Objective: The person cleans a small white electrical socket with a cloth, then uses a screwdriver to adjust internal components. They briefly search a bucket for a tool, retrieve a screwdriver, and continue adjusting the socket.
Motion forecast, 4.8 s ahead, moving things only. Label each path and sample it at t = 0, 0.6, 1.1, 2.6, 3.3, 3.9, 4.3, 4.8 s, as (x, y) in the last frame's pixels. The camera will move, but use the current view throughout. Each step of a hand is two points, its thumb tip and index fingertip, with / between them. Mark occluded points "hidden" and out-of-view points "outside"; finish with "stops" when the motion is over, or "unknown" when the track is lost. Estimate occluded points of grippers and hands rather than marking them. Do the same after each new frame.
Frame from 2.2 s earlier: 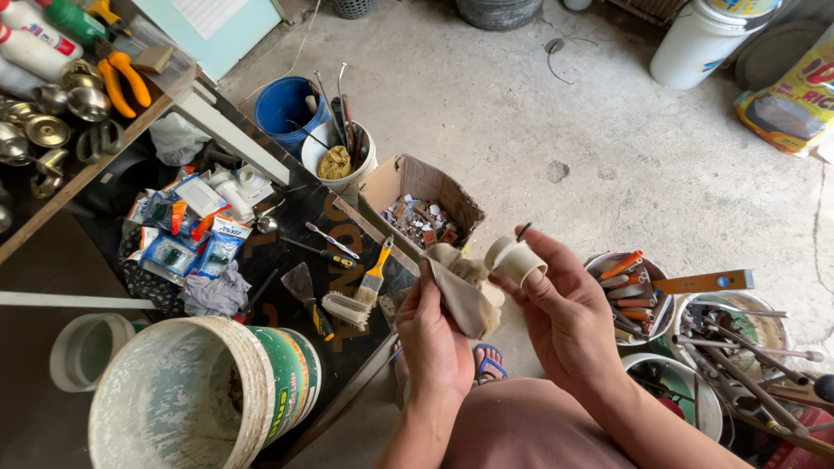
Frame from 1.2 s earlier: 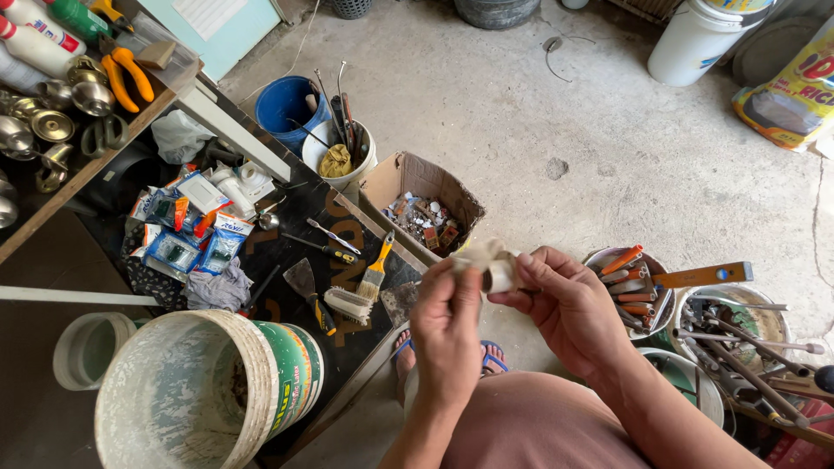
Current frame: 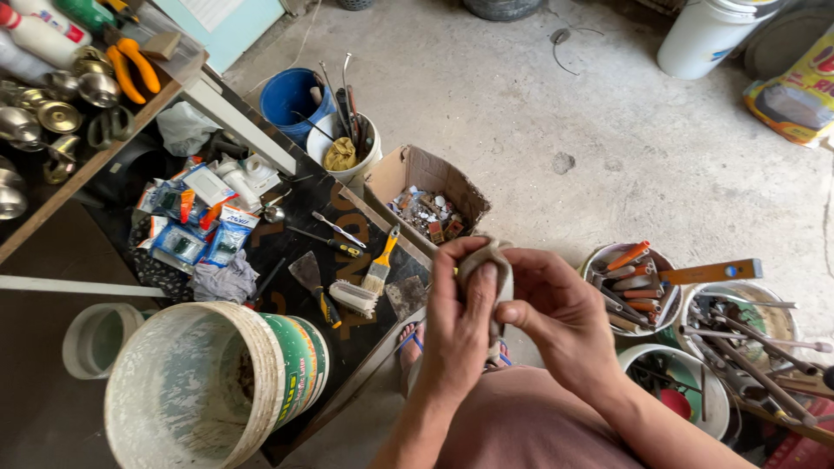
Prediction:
small white electrical socket: (495, 278) (501, 277) (505, 277) (515, 272) (502, 286) (498, 287) (501, 298) (506, 270)
beige cleaning cloth: (486, 276) (482, 267) (497, 306) (510, 323) (474, 295) (501, 335) (456, 269) (487, 283)
left hand: (484, 270)/(491, 250) (461, 252)/(483, 242) (517, 294)/(497, 267) (508, 295)/(509, 276) (491, 313)/(498, 295) (489, 310)/(487, 299) (493, 329)/(501, 317) (477, 310)/(483, 296)
right hand: (505, 311)/(502, 260) (489, 327)/(494, 270) (523, 284)/(500, 269) (528, 302)/(526, 245) (524, 287)/(502, 257) (526, 315)/(520, 255) (512, 317)/(496, 271) (528, 287)/(504, 249)

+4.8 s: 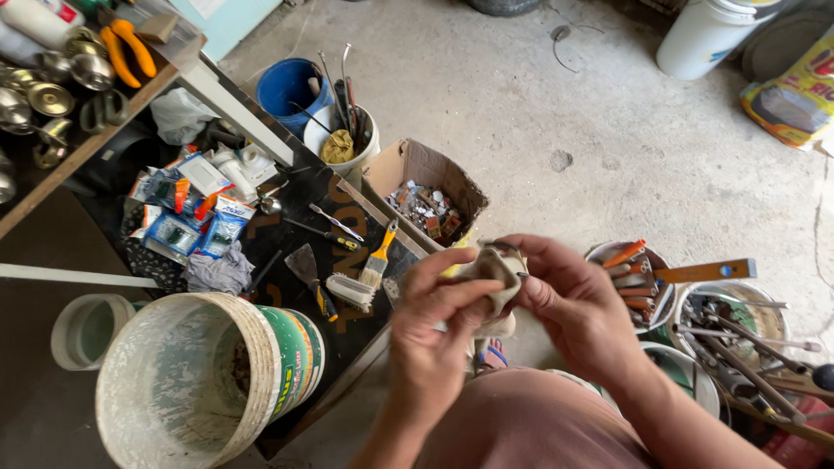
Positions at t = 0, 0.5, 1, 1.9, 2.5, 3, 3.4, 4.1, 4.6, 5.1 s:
small white electrical socket: (508, 264) (495, 264) (443, 245) (469, 261) (460, 267) (441, 262) (458, 259) (457, 263) (428, 255) (437, 245)
beige cleaning cloth: (489, 278) (492, 332) (493, 328) (496, 285) (516, 247) (522, 259) (501, 238) (494, 248) (461, 241) (475, 239)
left hand: (479, 305)/(485, 291) (501, 288)/(468, 249) (449, 263)/(430, 231) (495, 285)/(451, 241) (495, 290)/(446, 223) (443, 270)/(441, 240) (466, 266)/(468, 244) (437, 229)/(455, 262) (396, 237)/(428, 235) (413, 252)/(429, 239)
right hand: (531, 281)/(506, 244) (511, 260)/(494, 249) (511, 317)/(507, 320) (503, 253)/(490, 243) (532, 258)/(518, 234) (554, 250)/(535, 235) (495, 292)/(486, 267) (490, 296)/(473, 275) (463, 308)/(449, 275) (502, 260)/(486, 231)

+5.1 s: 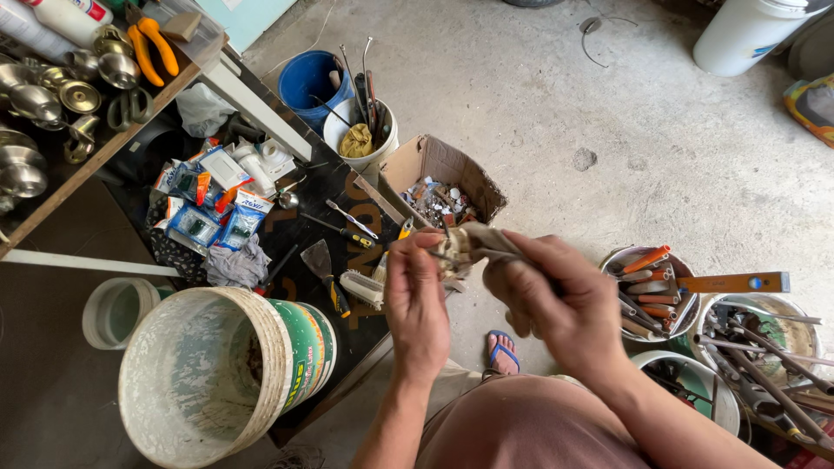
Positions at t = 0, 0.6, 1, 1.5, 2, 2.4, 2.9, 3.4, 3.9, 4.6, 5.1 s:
small white electrical socket: (450, 250) (455, 259) (446, 249) (461, 267) (393, 287) (263, 297) (243, 292) (205, 305) hidden hidden hidden
beige cleaning cloth: (489, 244) (472, 225) (517, 322) (510, 328) (493, 290) (381, 311) (238, 238) (294, 235) (292, 225) (311, 205) (325, 204)
long screwdriver with black and yellow handle: (336, 228) (336, 228) (336, 228) (336, 228) (336, 228) (336, 228) (336, 228) (360, 223) (402, 219) (399, 247) (393, 232)
left hand: (424, 257)/(442, 244) (427, 262)/(444, 240) (459, 278)/(404, 235) (471, 291)/(430, 260) (373, 284)/(385, 250) (247, 300)/(250, 281) (227, 291)/(241, 282) (190, 289)/(209, 286) (310, 187)/(311, 190) (257, 178)/(267, 189) (296, 169)/(292, 191)
right hand: (517, 270)/(501, 239) (481, 283)/(474, 248) (529, 262)/(524, 267) (483, 293)/(497, 299) (503, 247)/(481, 245) (361, 280)/(343, 278) (214, 221)/(206, 210) (340, 231)/(341, 215) (349, 204)/(355, 220) (353, 218)/(346, 233) (338, 221)/(356, 232)

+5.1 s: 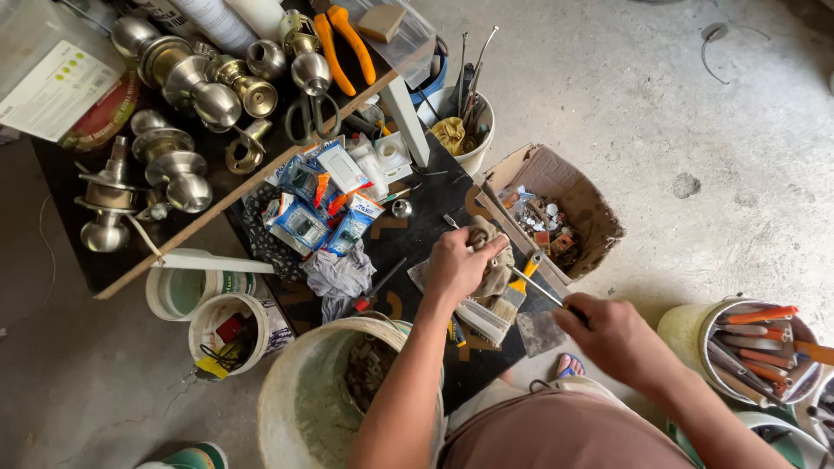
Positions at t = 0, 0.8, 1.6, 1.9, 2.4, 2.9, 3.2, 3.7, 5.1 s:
small white electrical socket: hidden hidden (766, 411) (774, 391) (799, 401) (814, 407) (811, 407) (813, 409) (805, 424)
beige cleaning cloth: (485, 258) (513, 304) stops
long screwdriver with black and yellow handle: (547, 294) (666, 388) (727, 416) (778, 437) (739, 459) (755, 453) (755, 455) (760, 458) outside
left hand: (497, 236)/(484, 256) (786, 397)/(783, 393) (754, 362)/(775, 371) (747, 348)/(768, 356) (781, 345)/(798, 372) (800, 348)/(816, 380) (799, 349)/(815, 380) (801, 350)/(816, 383) (790, 364)/(811, 392)
right hand: (561, 314)/(569, 324) (783, 457)/(761, 450) outside outside outside outside outside outside outside

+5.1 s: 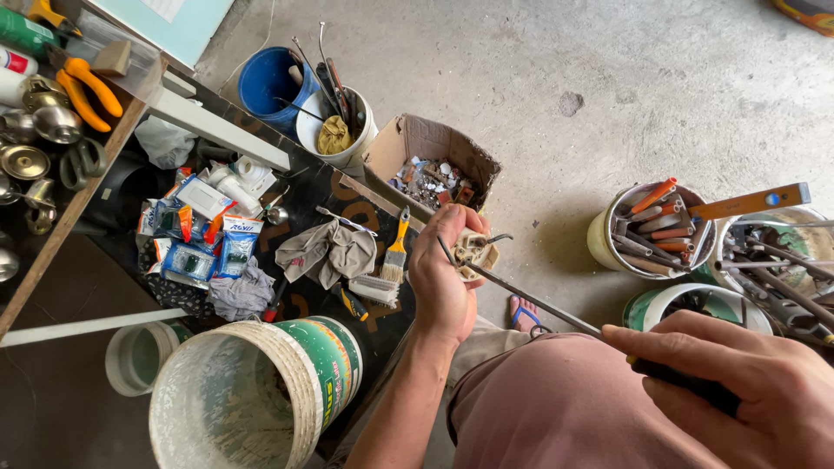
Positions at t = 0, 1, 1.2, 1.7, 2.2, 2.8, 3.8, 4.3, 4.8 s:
small white electrical socket: (474, 257) (453, 289) (453, 292) (453, 290) (452, 295) (449, 285) (442, 281) (365, 287) (295, 307)
long screwdriver with black and yellow handle: (597, 334) (615, 367) (615, 376) (615, 375) (613, 389) (593, 376) (596, 367) (472, 242) (332, 240)
left hand: (448, 208)/(469, 226) (388, 247)/(463, 271) (366, 275)/(461, 269) (370, 271)/(482, 269) (360, 257)/(473, 284) (366, 269)/(464, 279) (343, 276)/(455, 275) (292, 271)/(357, 276) (255, 287)/(295, 290)
right hand: (649, 387)/(615, 335) (678, 416)/(641, 367) (684, 420)/(645, 375) (682, 429)/(646, 379) (681, 436)/(646, 386) (647, 424)/(616, 373) (658, 413)/(616, 357) (509, 283)/(505, 252) (361, 259)/(355, 237)

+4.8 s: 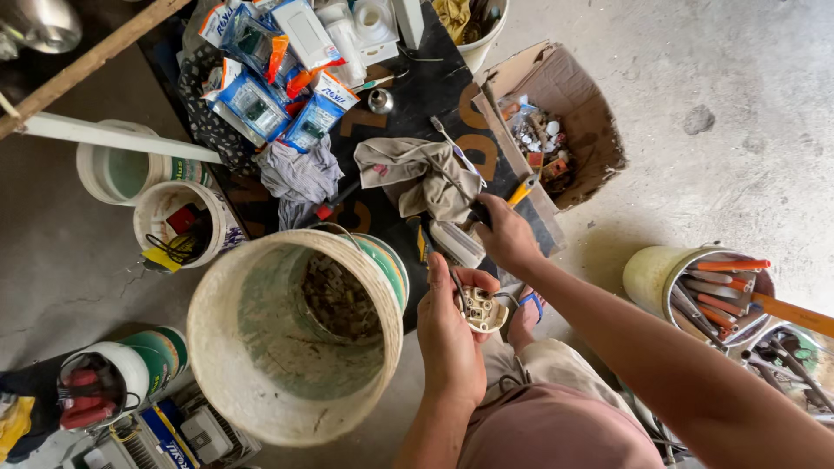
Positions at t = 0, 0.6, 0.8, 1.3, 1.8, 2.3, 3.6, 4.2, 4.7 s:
small white electrical socket: (481, 310) (556, 254) (633, 279) (758, 410) (784, 429) (672, 346) (641, 361) stops
long screwdriver with black and yellow handle: (467, 198) (455, 181) (455, 181) (455, 181) hidden hidden hidden hidden hidden
left hand: (430, 260)/(481, 285) (528, 198)/(559, 234) (630, 217)/(639, 261) (788, 366)/(765, 402) (814, 404)/(788, 429) (689, 325)/(675, 345) (656, 347)/(644, 363) stops
right hand: (479, 228)/(479, 199) (559, 217)/(562, 205) (663, 303)/(661, 301) (674, 441)/(660, 452) (662, 446)/(650, 445) (666, 388)/(666, 391) (671, 391)/(691, 400) (643, 371)/(640, 372) (641, 376)/(646, 386)

